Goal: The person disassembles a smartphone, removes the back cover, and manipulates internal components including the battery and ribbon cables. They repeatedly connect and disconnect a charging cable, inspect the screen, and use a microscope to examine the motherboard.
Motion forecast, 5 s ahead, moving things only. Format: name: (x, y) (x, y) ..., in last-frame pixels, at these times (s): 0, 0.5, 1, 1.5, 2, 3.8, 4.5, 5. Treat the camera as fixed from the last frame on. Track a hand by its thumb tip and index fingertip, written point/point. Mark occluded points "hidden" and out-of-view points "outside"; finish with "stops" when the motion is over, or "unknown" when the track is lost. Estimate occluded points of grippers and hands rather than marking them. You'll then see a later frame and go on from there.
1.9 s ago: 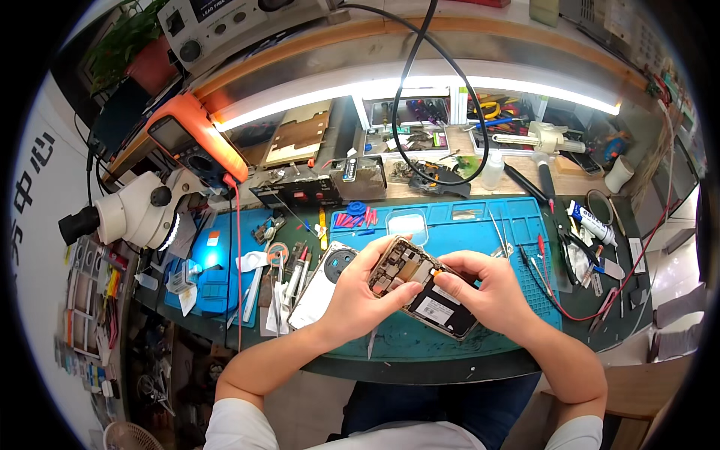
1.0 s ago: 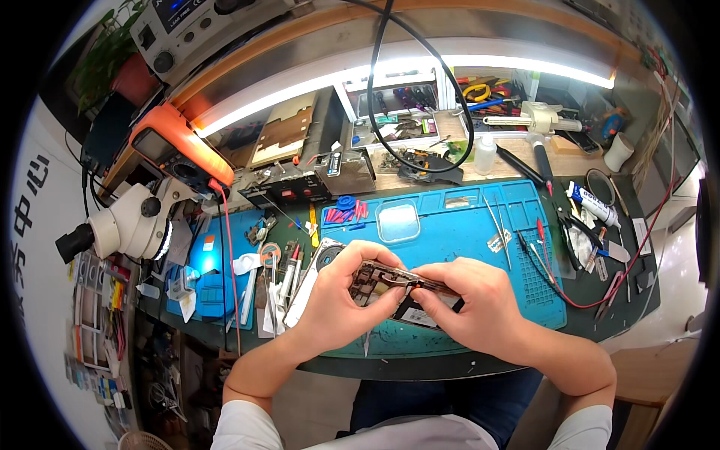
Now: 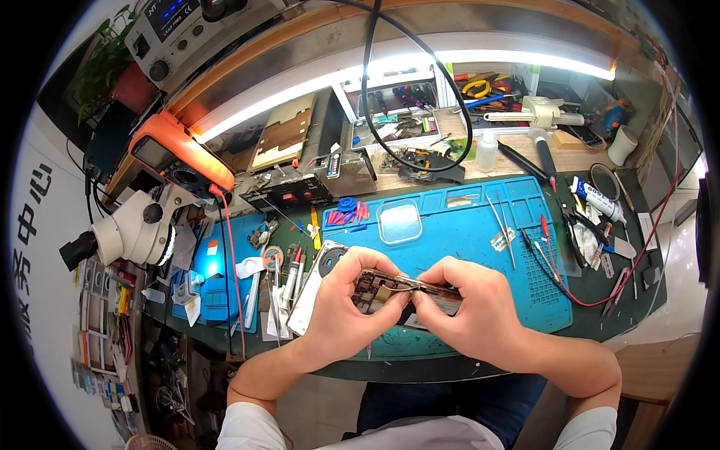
black smartphone with open back: (405, 296) (403, 297) (412, 298) (413, 298) (402, 286) (400, 280) (415, 264) (423, 252)
white multi-head charging cable: (661, 276) (661, 276) (661, 276) (661, 276) (661, 276) (661, 276) (580, 392) hidden
left hand: (405, 298)/(391, 272) (403, 298)/(388, 274) (401, 289)/(397, 250) (403, 304)/(402, 233) (397, 282)/(386, 226) (361, 244)/(419, 246) (378, 225)/(438, 231) (381, 213)/(446, 213)
right hand: (418, 299)/(428, 289) (418, 301)/(428, 292) (421, 292)/(423, 281) (420, 293)/(426, 282) (417, 333)/(413, 255) (568, 330)/(554, 325) (547, 436)/(548, 435) (610, 374)/(608, 364)

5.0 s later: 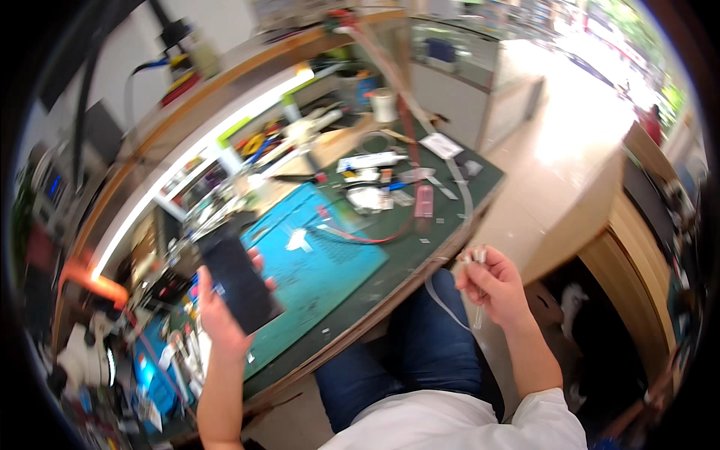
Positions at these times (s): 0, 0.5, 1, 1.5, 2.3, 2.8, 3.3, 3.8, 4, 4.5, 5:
black smartphone with open back: (238, 278) (209, 282) (206, 283) (216, 283) (252, 286) stops
white multi-head charging cable: (439, 301) (201, 353) (295, 349) (383, 339) (341, 372) stops
left hand: (201, 268)/(237, 247) (181, 282)/(201, 250) (176, 287)/(200, 253) (186, 289)/(214, 257) (221, 282)/(257, 259) stops
right hand: (473, 265)/(464, 260) (270, 320)/(263, 320) (265, 318)/(261, 316) (264, 322)/(269, 319) (243, 223)/(244, 217) (249, 241)/(244, 231) (249, 241)/(246, 232) (248, 238)/(246, 233) (248, 236)/(248, 233) (251, 230)/(247, 230) (252, 228)/(249, 230)

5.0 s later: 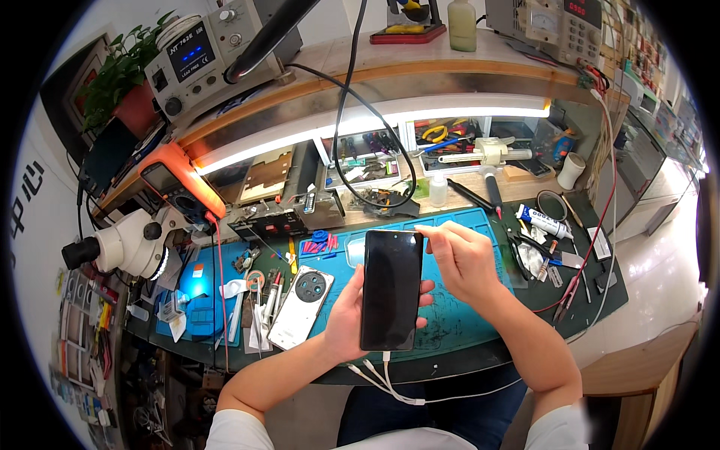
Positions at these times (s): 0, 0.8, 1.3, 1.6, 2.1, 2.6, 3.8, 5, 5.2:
black smartphone with open back: (391, 290) (391, 292) (399, 305) (405, 309) stops
left hand: (359, 265)/(414, 265) (360, 265)/(415, 266) (378, 276)/(414, 284) (389, 288)/(420, 288) (387, 293)/(405, 302) (369, 299)/(368, 293) (320, 246)/(284, 214) (274, 236)/(279, 225) (274, 235)/(280, 225)
right hand: (432, 235)/(422, 231) (440, 229)/(422, 231) (465, 195)/(457, 206) (463, 196)/(462, 210) (460, 195)/(462, 213) (452, 206)/(456, 209) (453, 247)/(459, 228) stops

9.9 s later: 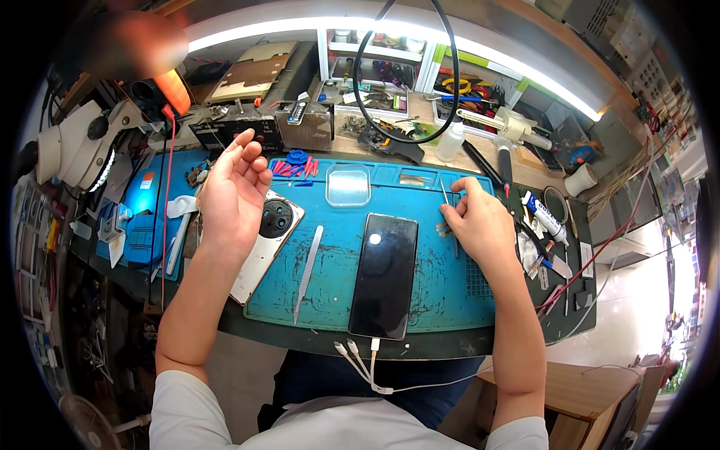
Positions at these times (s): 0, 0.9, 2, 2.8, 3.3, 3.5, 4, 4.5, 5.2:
black smartphone with open back: (384, 276) (384, 276) (391, 261) (379, 239) (383, 243) (384, 242) (331, 236) (342, 252) (339, 253)
left hand: (238, 148)/(248, 133) (351, 313)/(343, 267) (370, 262)/(383, 250) (348, 230)/(367, 231) (348, 223)/(373, 234) (351, 226)/(375, 233) (340, 225)/(378, 233) (356, 235)/(379, 261) (356, 237)/(374, 262)
right hand: (447, 210)/(458, 194) (421, 222)/(419, 209) (429, 208)/(420, 182) (426, 195)/(409, 191) (433, 196)/(416, 193) (434, 194)/(419, 193) (409, 215)/(397, 198) (370, 243)/(362, 207) (371, 245)/(358, 216)

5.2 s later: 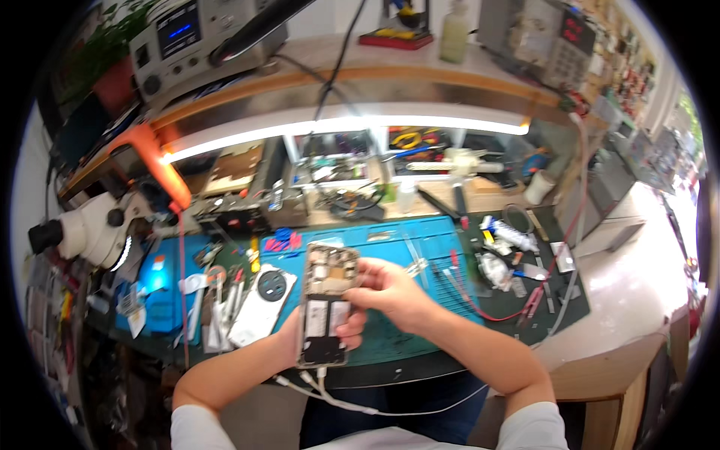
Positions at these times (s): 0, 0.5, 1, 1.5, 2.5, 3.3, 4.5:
black smartphone with open back: (326, 305) (321, 296) (343, 277) (341, 281) (343, 280) (354, 293) (345, 299)
left hand: (338, 290)/(354, 307) (327, 284)/(342, 286) (327, 275)/(339, 267) (329, 276)/(342, 267) (323, 274)/(342, 268) unknown
right hand: (349, 294)/(337, 274) (352, 276)/(343, 250) (365, 272)/(354, 272) (362, 283)/(353, 276) (365, 278)/(355, 275) (370, 269)/(359, 271) (363, 276)/(358, 274)

